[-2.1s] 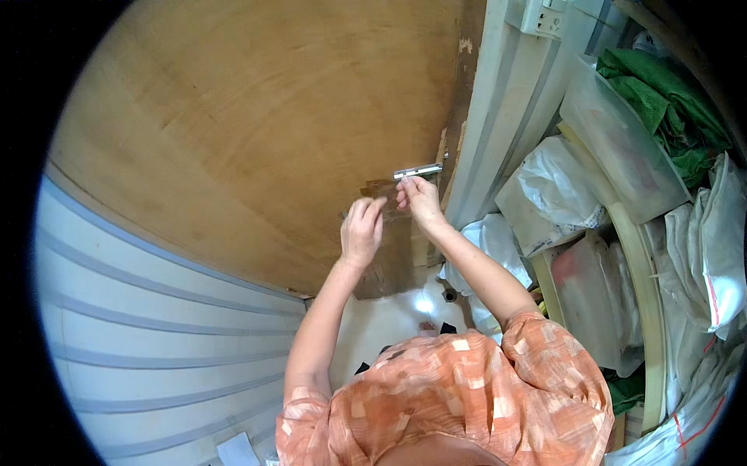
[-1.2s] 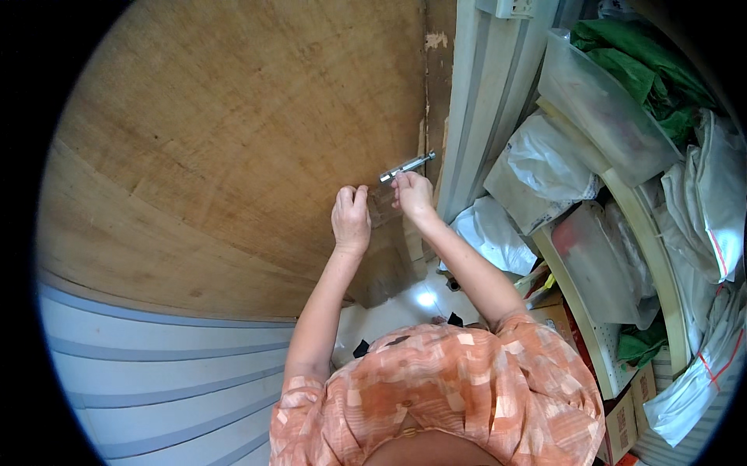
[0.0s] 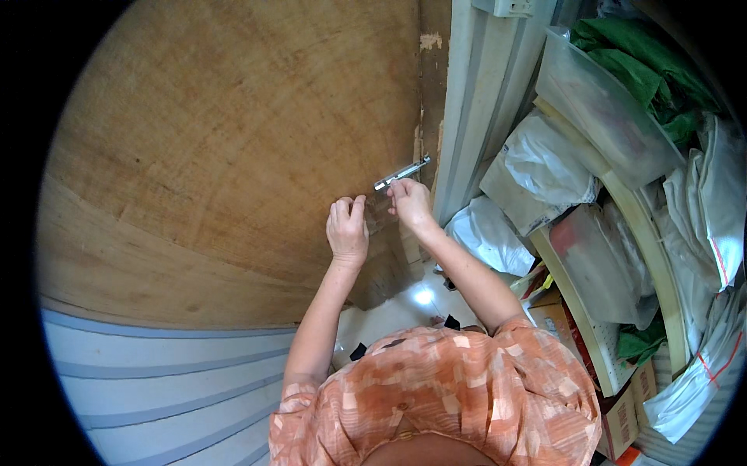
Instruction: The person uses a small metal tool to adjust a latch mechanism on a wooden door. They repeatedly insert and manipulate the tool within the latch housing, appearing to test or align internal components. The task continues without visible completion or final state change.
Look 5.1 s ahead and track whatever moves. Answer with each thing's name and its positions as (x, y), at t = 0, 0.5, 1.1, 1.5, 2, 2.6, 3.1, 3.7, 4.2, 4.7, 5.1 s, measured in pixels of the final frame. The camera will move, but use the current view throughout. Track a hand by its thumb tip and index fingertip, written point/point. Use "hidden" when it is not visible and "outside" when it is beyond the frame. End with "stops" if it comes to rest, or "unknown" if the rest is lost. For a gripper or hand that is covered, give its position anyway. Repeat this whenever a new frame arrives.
left hand: (361, 210)/(362, 196) (364, 212)/(366, 195) (381, 213)/(375, 192) (379, 211)/(375, 192) (379, 209)/(375, 192) (375, 207)/(372, 190) (378, 210)/(375, 191) stops

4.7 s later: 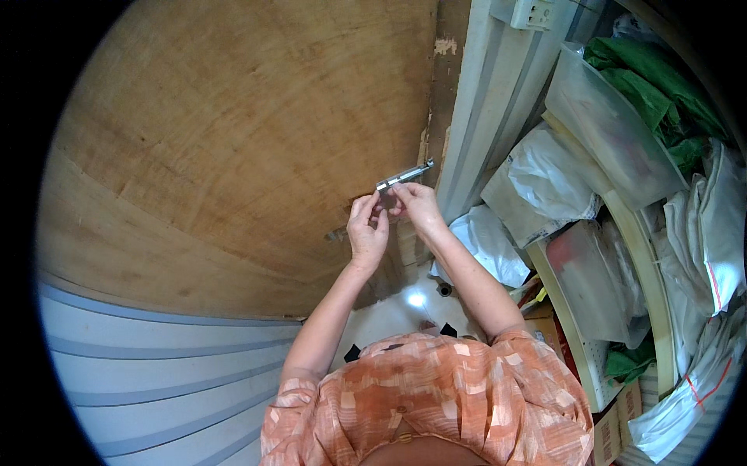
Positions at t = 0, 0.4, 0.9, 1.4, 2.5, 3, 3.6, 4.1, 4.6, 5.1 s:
left hand: (384, 211)/(380, 192) (383, 210)/(380, 191) (384, 210)/(381, 191) (382, 209)/(380, 189) (393, 189)/(397, 191) stops
right hand: (395, 184)/(390, 193) (394, 186)/(391, 193) (416, 174)/(408, 183) (423, 169)/(415, 177) (425, 170)/(416, 177) (425, 169)/(416, 176) (425, 171)/(417, 177) (432, 182)/(423, 188) (428, 174)/(424, 173) (420, 179)/(421, 177)

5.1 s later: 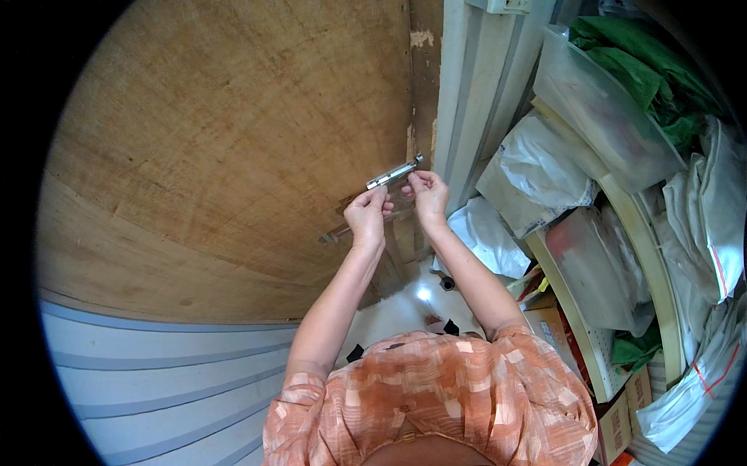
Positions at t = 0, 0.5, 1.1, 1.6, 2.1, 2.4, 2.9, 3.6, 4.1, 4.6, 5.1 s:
left hand: (383, 187)/(387, 190) (384, 184)/(387, 188) (386, 184)/(390, 188) (387, 183)/(390, 187) (383, 183)/(390, 187) (384, 183)/(391, 186) (385, 181)/(391, 183) (386, 181)/(393, 185) (373, 181)/(387, 186) (368, 188)/(369, 189) (368, 188)/(369, 188)
right hand: (411, 174)/(413, 173) (410, 172)/(413, 173) (411, 173)/(414, 175) (410, 173)/(413, 174) (411, 172)/(414, 173) (411, 173)/(414, 174) (414, 169)/(411, 171) (409, 175)/(407, 175) (388, 188)/(393, 185) stops

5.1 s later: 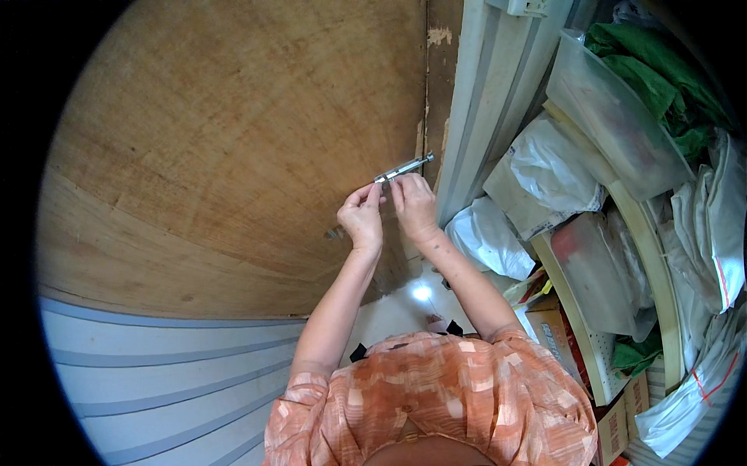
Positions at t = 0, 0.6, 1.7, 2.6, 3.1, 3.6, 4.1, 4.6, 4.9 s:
left hand: (375, 185)/(376, 185) (376, 186)/(376, 186) (377, 185)/(378, 185) (378, 184)/(379, 187) (378, 185)/(379, 187) (383, 187)/(380, 188) (396, 185)/(399, 185) stops
right hand: (394, 185)/(398, 183) (394, 184)/(399, 186) (394, 182)/(398, 183) (397, 183)/(402, 179) (421, 173)/(420, 172) (425, 164)/(423, 164) stops

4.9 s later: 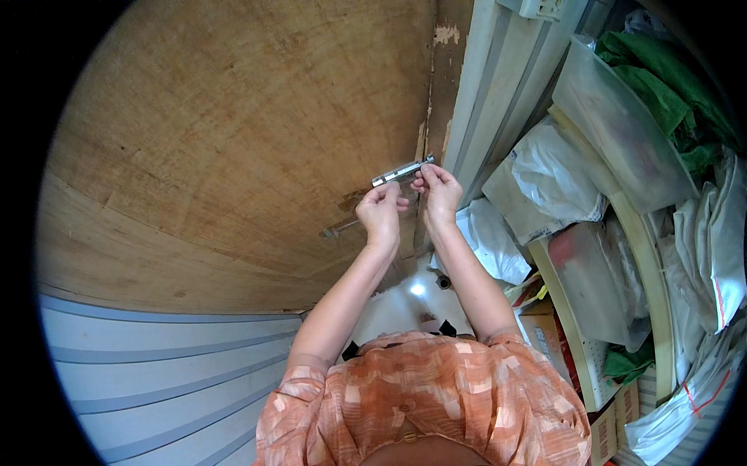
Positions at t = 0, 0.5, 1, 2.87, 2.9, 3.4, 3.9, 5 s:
left hand: (396, 183)/(398, 185) (392, 184)/(394, 187) (394, 185)/(397, 188) (395, 184)/(399, 186) (396, 184)/(399, 186) (397, 184)/(402, 186) (394, 185)/(398, 187) (377, 192)/(377, 190)
right hand: (426, 166)/(423, 165) (425, 166)/(424, 166) (427, 168)/(424, 168) (408, 175)/(405, 178) (408, 175)/(405, 178) (414, 180)/(410, 182) (421, 181)/(417, 183) (396, 188)/(400, 189)

